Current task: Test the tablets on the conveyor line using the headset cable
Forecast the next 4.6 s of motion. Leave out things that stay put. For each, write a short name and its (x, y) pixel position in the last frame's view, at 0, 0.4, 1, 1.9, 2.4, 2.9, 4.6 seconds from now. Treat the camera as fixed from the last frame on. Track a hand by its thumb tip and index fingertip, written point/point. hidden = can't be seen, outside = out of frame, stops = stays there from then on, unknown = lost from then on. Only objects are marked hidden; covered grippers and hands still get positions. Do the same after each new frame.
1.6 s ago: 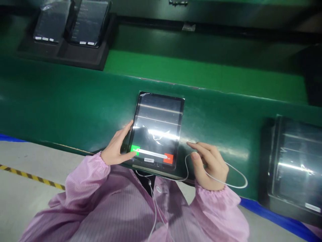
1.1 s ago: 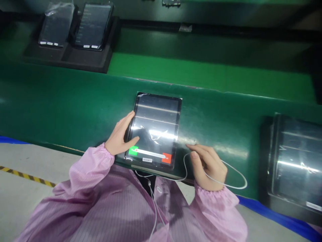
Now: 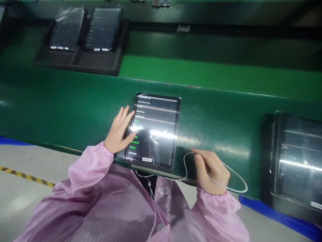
black tablet with protective film: (153, 130) (153, 130) (153, 130) (152, 138) (153, 138) (152, 138) (153, 127)
white headset cable with yellow plug: (211, 178) (210, 163) (194, 135) (180, 118) (181, 117) (191, 96) (176, 156)
left hand: (135, 133)/(135, 111) (132, 129)/(132, 110) (129, 129)/(130, 117) (141, 164)/(126, 134) (140, 163)/(127, 133) (141, 164)/(126, 134) (139, 159)/(125, 138)
right hand: (195, 156)/(189, 151) (191, 145)/(189, 140) (185, 129)/(189, 123) (178, 82)/(177, 85) (174, 83)/(174, 86) (172, 87)/(169, 91) (178, 161)/(171, 154)

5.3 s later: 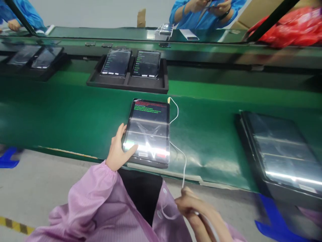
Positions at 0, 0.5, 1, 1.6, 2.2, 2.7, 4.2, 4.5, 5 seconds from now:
black tablet with protective film: (148, 132) (146, 134) (147, 140) (147, 140) (147, 140) (147, 140) (147, 140) (150, 138) (149, 136)
white headset cable with yellow plug: (181, 153) hidden hidden (175, 119) (175, 119) (175, 119) (175, 119) (180, 146) (181, 143)
left hand: (135, 145)/(123, 124) (133, 147)/(123, 126) (117, 132)/(117, 120) (116, 67)/(118, 66) (121, 62)/(124, 62) (125, 61)/(127, 60) (134, 92)/(133, 83) (129, 142)/(125, 117) (133, 155)/(125, 125)

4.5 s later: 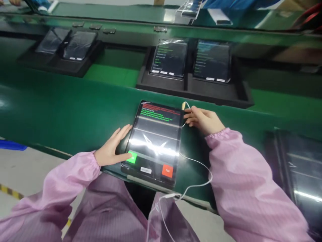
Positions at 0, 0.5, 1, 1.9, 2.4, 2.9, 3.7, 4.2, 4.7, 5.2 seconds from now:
white headset cable with yellow plug: (189, 158) (190, 154) (191, 153) (204, 123) (196, 132) (188, 130) (187, 129) (186, 130) (187, 129) (190, 131)
left hand: (132, 153)/(130, 123) (135, 168)/(129, 134) (142, 180)/(128, 137) (142, 124)/(142, 110) (136, 123)/(136, 109) (135, 125)/(135, 110) (135, 127)/(138, 116) (134, 131)/(143, 128) (133, 122)/(141, 115) (128, 123)/(133, 116)
right hand: (187, 104)/(184, 112) (179, 102)/(178, 107) (175, 104)/(179, 108) (289, 109)/(273, 124) (213, 123)/(197, 134) (205, 126)/(189, 133) (198, 129)/(195, 130) (203, 128)/(198, 131) (202, 129)/(193, 129) (180, 138)/(177, 130)

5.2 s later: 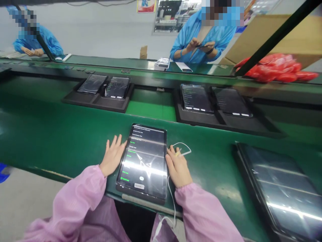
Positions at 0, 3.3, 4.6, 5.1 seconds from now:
black tablet with protective film: (144, 161) (222, 121) stops
black tablet with protective film: (282, 188) (282, 188) (173, 159) (172, 166)
white headset cable with yellow plug: (176, 148) outside hidden hidden
left hand: (124, 142)/(128, 136) (208, 154)/(205, 149) (148, 200)/(148, 182) unknown
right hand: (166, 153)/(165, 147) outside unknown

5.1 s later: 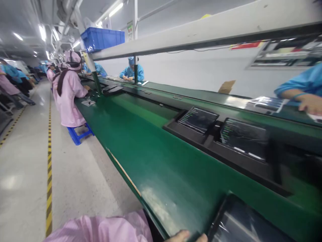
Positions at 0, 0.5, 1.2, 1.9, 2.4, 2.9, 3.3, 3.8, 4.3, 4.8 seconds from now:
black tablet with protective film: outside outside outside outside outside outside outside outside (219, 241) (219, 241)

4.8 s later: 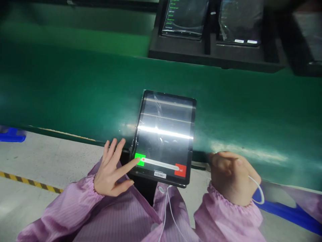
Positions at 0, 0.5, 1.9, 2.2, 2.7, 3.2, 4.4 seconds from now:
black tablet with protective film: (164, 137) (164, 137) (170, 144) (171, 145) (170, 145) (171, 144) (178, 142)
white headset cable with yellow plug: (258, 188) (239, 156) (240, 92) (239, 94) (207, 96) (230, 106) (223, 127)
left hand: (131, 176)/(140, 159) (129, 158)/(138, 139) (149, 172)/(144, 144) (147, 172)/(144, 145) (149, 170)/(142, 144) (154, 167)/(139, 141) (152, 158)/(148, 136)
right hand: (235, 159)/(223, 154) (223, 151)/(214, 141) (216, 83)/(205, 88) (213, 83)/(202, 89) (204, 85)/(196, 92) (203, 91)/(198, 96) (215, 162)/(217, 147)

